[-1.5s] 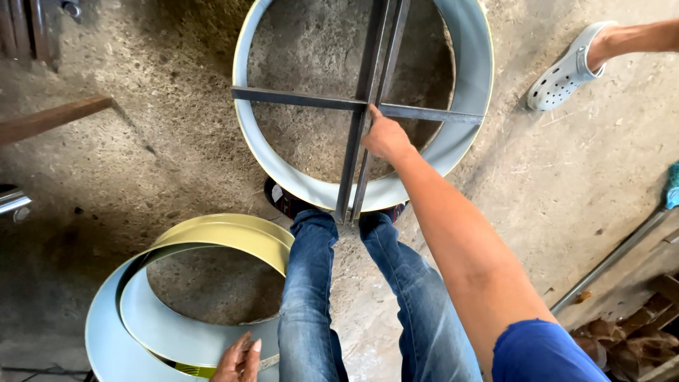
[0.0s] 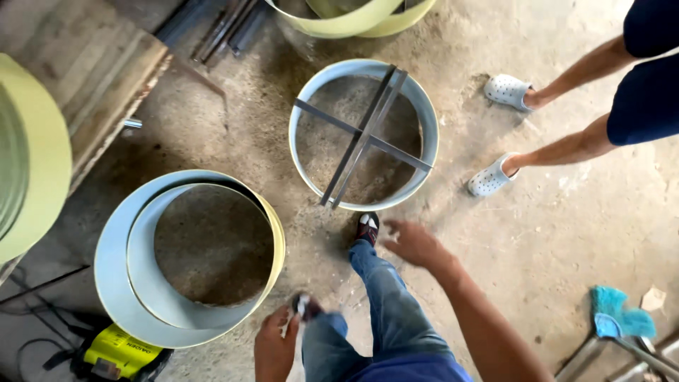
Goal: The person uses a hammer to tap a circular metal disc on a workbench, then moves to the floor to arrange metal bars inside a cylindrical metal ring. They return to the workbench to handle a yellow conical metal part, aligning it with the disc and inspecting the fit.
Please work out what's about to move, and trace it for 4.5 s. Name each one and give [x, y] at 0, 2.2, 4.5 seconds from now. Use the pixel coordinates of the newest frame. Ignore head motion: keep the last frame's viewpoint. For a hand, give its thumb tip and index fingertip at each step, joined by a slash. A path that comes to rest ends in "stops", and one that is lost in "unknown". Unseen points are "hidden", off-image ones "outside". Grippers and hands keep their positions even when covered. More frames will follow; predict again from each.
left hand: [295, 317]/[284, 305] outside unknown
right hand: [383, 244]/[385, 223] [391, 263]/[394, 262] outside

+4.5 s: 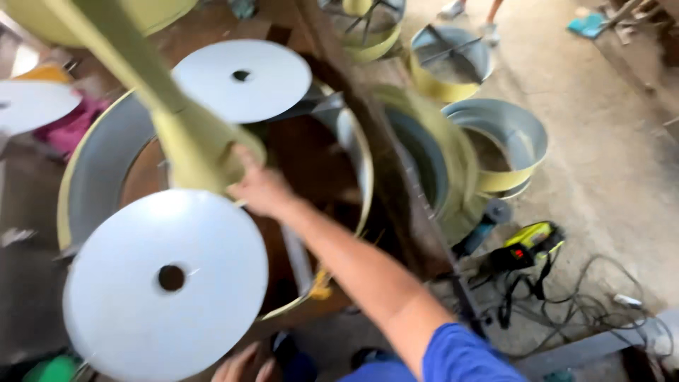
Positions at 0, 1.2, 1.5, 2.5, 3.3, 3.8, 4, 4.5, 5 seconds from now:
yellow-handled hammer: [321, 278] [330, 245] [362, 205] [280, 295] [290, 297] [289, 296] [294, 296] stops
pale grey metal disc with centre hole: [168, 282] [176, 258] [203, 266] [238, 285] [242, 291] [227, 290] stops
right hand: [236, 186]/[243, 140] [326, 222]/[333, 211] [358, 199]/[364, 196] [273, 297]/[270, 262] [275, 304]/[268, 271] [274, 303]/[263, 271] [275, 302]/[264, 271] stops

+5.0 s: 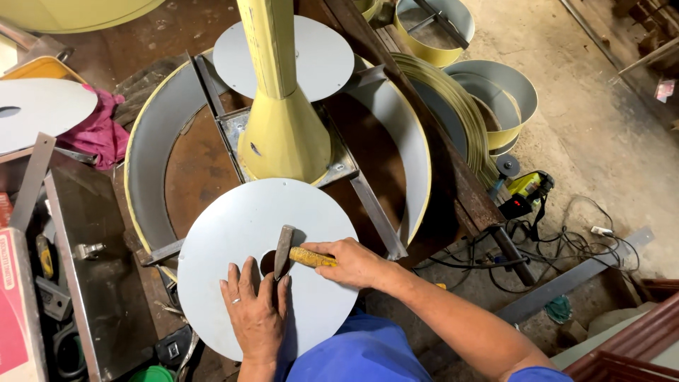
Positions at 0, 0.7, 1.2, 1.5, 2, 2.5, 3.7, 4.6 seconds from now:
yellow-handled hammer: [333, 263] [325, 267] [335, 282] [336, 283] [315, 289] [298, 294] [296, 300] [296, 276]
pale grey metal disc with centre hole: [269, 267] [263, 271] [260, 275] [257, 275] [256, 270] [258, 262] [251, 271] [227, 259]
left hand: [285, 281]/[271, 275] [282, 280]/[267, 277] [275, 278]/[264, 272] [272, 282]/[261, 278] [260, 282]/[253, 281] [262, 272]/[249, 276] [253, 280]/[245, 282] [241, 271]/[232, 270]
right hand: [319, 272]/[303, 245] [313, 276]/[296, 249] [355, 218]/[354, 204] [461, 156]/[448, 162] [424, 208]/[418, 193] [418, 220]/[417, 190] [418, 196]/[417, 172] [387, 195]/[384, 184]

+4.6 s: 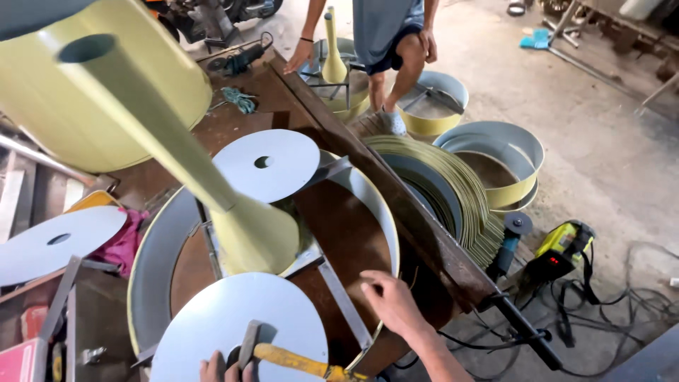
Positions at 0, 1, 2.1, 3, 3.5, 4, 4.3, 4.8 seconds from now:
yellow-handled hammer: [302, 364] [295, 375] outside hidden hidden outside outside outside
pale grey metal disc with centre hole: [240, 350] [224, 373] outside hidden hidden outside outside outside
shallow yellow metal cone with grey inside: [264, 164] [264, 164] [324, 121] [311, 167] stops
left hand: [252, 362]/[244, 361] [235, 376]/[225, 380] outside unknown
right hand: [365, 285]/[364, 273] [303, 290]/[308, 277] [356, 99]/[353, 103] [388, 165]/[385, 164] [393, 171]/[379, 160] [393, 199]/[374, 183] [386, 217]/[365, 202] [375, 236]/[363, 225]

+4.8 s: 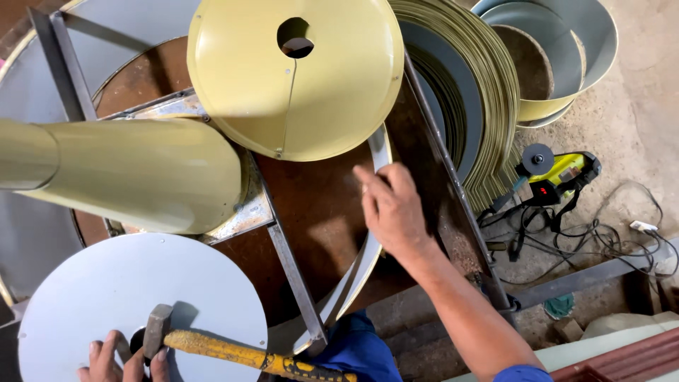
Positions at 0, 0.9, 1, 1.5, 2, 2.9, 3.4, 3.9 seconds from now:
yellow-handled hammer: [244, 355] [209, 379] [212, 371] [232, 342] [221, 359] [225, 354] [230, 345] [236, 352]
pale grey metal disc with centre hole: [143, 331] [136, 332] [133, 333] [126, 331] [150, 317] [152, 312] [153, 316] [166, 317]
left hand: [156, 353]/[142, 347] [184, 309]/[168, 302] [181, 313]/[160, 299] [197, 356]/[152, 340] [116, 332]/[98, 345] [110, 327]/[123, 344] [107, 330]/[121, 339] [114, 323]/[117, 334]
right hand: [367, 190]/[356, 171] [247, 327]/[253, 303] [246, 325]/[254, 300] [253, 315]/[265, 296] [236, 323]/[229, 276] [230, 316]/[223, 271] [233, 313]/[225, 269] [246, 317]/[234, 278]

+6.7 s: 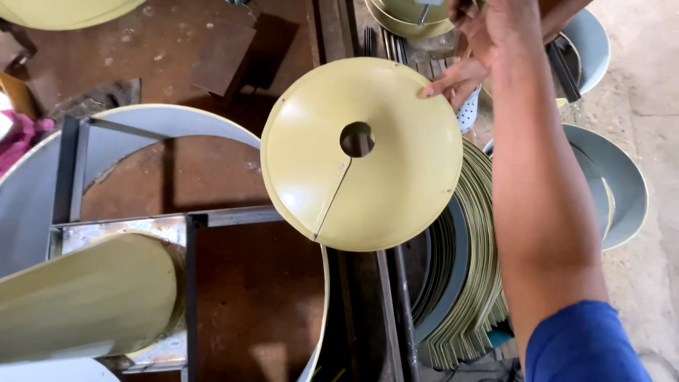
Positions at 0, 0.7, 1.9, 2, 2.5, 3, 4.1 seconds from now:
curved yellow sheet metal strip: hidden [428, 263] [342, 374] outside outside [353, 372] [268, 313]
right hand: outside [434, 344]/[426, 327] [328, 337]/[322, 298] [326, 338]/[322, 297] [317, 347]/[310, 294] [301, 334]/[304, 303] [485, 307]/[464, 299]

